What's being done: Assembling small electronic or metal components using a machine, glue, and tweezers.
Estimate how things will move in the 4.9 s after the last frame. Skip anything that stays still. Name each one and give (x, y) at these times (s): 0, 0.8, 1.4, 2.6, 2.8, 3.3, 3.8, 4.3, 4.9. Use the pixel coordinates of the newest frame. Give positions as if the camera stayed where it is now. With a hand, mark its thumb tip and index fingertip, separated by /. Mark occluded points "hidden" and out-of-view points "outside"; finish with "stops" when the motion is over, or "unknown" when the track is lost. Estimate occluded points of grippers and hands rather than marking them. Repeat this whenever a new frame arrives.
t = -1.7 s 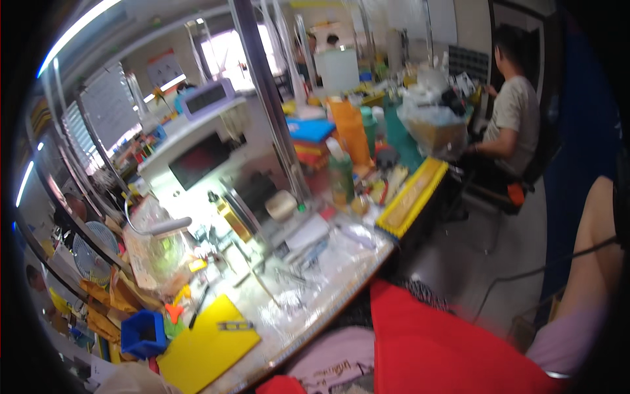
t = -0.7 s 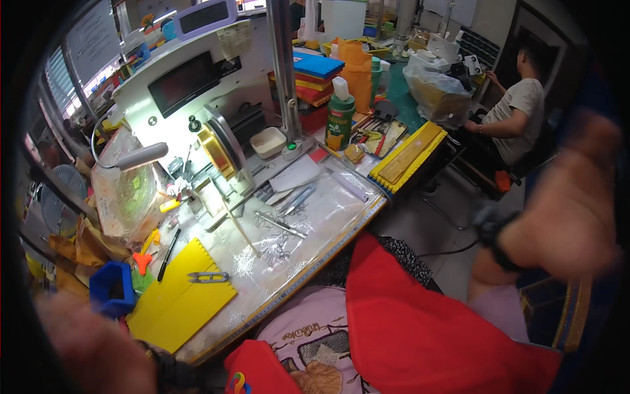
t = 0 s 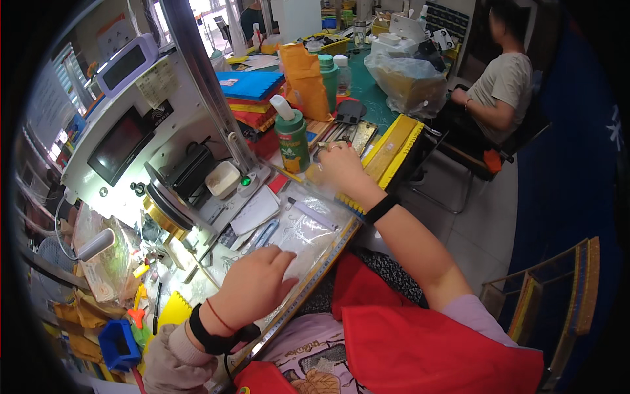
small yellow packet: (310, 187) (318, 183) (306, 178) (331, 176) stops
left hand: (294, 283)/(293, 260) (304, 184)/(303, 177) (299, 187)/(294, 175) outside (202, 333)/(181, 311) (192, 307)/(179, 284) (208, 321)/(204, 297) (223, 326)/(224, 307) (223, 322)/(218, 312)
right hand: (322, 170)/(326, 160) (324, 187)/(326, 171) (314, 193)/(313, 178) (332, 174)/(335, 149) (277, 215)/(269, 179) (260, 244)/(254, 216) (418, 189)/(418, 189) (394, 180)/(398, 178) (255, 1)/(256, 17)

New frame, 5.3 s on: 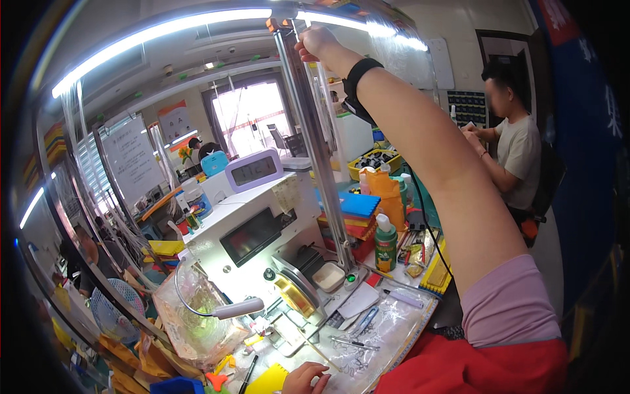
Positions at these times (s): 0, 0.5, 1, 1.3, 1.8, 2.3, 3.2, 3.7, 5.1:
left hand: (328, 376)/(324, 370) (332, 382)/(328, 372) (314, 376)/(310, 361) (307, 353)/(299, 333) (298, 308)/(269, 285) (300, 312)/(277, 284) (264, 355)/(266, 345) (341, 374)/(340, 363) (323, 355)/(314, 353)
right hand: (298, 36)/(295, 40) (320, 82)/(322, 85) (352, 241)/(351, 242) (348, 245)/(344, 245) (337, 253)/(332, 255) (302, 283)/(294, 279) (326, 279)/(318, 277) (371, 356)/(362, 352) (322, 350)/(323, 349)

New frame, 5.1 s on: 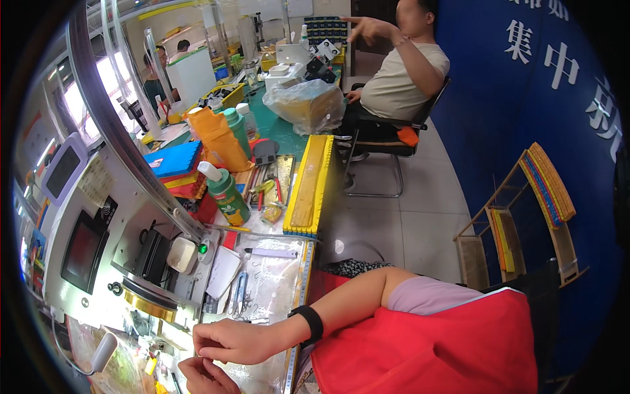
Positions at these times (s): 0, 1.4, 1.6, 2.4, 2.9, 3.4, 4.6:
left hand: (210, 359)/(203, 359) (206, 374)/(193, 369) (187, 356)/(159, 351) (134, 374)/(126, 365) (162, 378)/(146, 364) (170, 372)/(154, 368) (179, 332)/(148, 314)
right hand: (205, 356)/(207, 352) (203, 367)/(200, 360) (211, 329)/(207, 325) (147, 330)/(151, 333) (146, 330)/(147, 332) (150, 336)/(150, 335) outside

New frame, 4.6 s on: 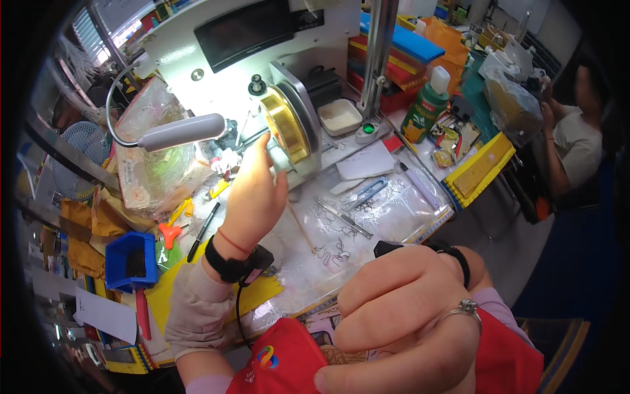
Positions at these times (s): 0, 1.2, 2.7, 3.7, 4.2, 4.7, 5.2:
thin wooden stick: (300, 225) (300, 225) hidden (300, 209) (277, 201) (285, 215) (285, 215)
left hand: (280, 175)/(268, 134) (225, 167)/(226, 171) (203, 143)/(206, 138) (216, 139)/(223, 133) (222, 148)/(224, 140) (222, 176)/(231, 171) (221, 188)/(231, 183)
right hand: (338, 383)/outside (257, 182)/(252, 163) (271, 208)/(265, 203) (284, 203)/(273, 192) (297, 250)/(275, 237) (300, 345)/(292, 337) (450, 153)/(448, 145)

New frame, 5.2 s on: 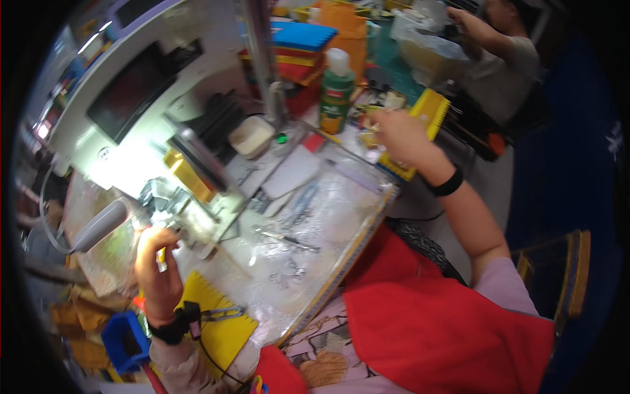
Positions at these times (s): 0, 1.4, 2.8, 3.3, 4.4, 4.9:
small yellow packet: (370, 141) (381, 149) (384, 101) (350, 253) hidden hidden
left hand: (167, 249)/(172, 243) (157, 222)/(158, 226) (163, 218)/(162, 218) (162, 216)/(161, 217) (164, 218)/(162, 216) (163, 223)/(161, 221)
right hand: (379, 132)/(375, 124) (387, 144)/(385, 141) (394, 105)/(398, 98) (367, 247)/(370, 241) (313, 212)/(306, 204) (314, 208)/(311, 201)

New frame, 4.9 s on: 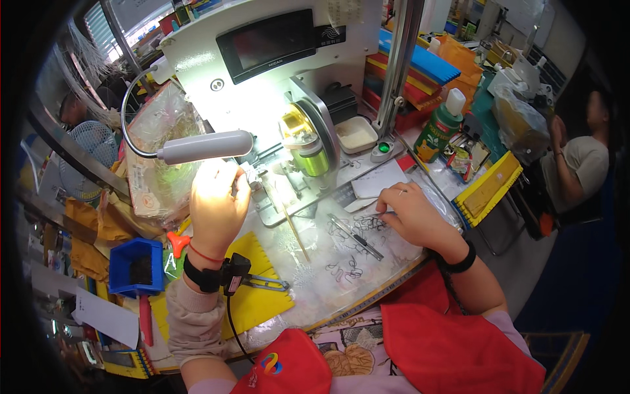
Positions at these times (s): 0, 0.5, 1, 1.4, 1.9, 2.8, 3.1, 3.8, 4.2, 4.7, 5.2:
light blue thread snips: (379, 214) (326, 250) (278, 197) (272, 193) (273, 190) hidden hidden hidden hidden hidden (365, 205)
small white glue bottle: (455, 101) (455, 101) (455, 101) (455, 101) (455, 101) (455, 101) (455, 101) (455, 101) (455, 101) (455, 101) (481, 107)
left hand: (238, 178)/(238, 176) (228, 185)/(231, 167) (234, 169)/(237, 150) (239, 179)/(241, 176) (237, 188)/(239, 180) (214, 186)/(215, 165) (242, 184)/(239, 179) (261, 202)/(265, 198) (263, 195)/(264, 191) (259, 199)/(263, 198) (280, 210)/(283, 211)
right hand: (384, 219)/(384, 212) (322, 261)/(310, 252) (273, 179)/(259, 204) (265, 175)/(257, 203) (267, 175)/(260, 200) (258, 175)/(261, 171) (259, 165)/(262, 171) (276, 189)/(276, 195) (274, 197)/(268, 192) (365, 211)/(365, 180) (474, 98)/(474, 88)

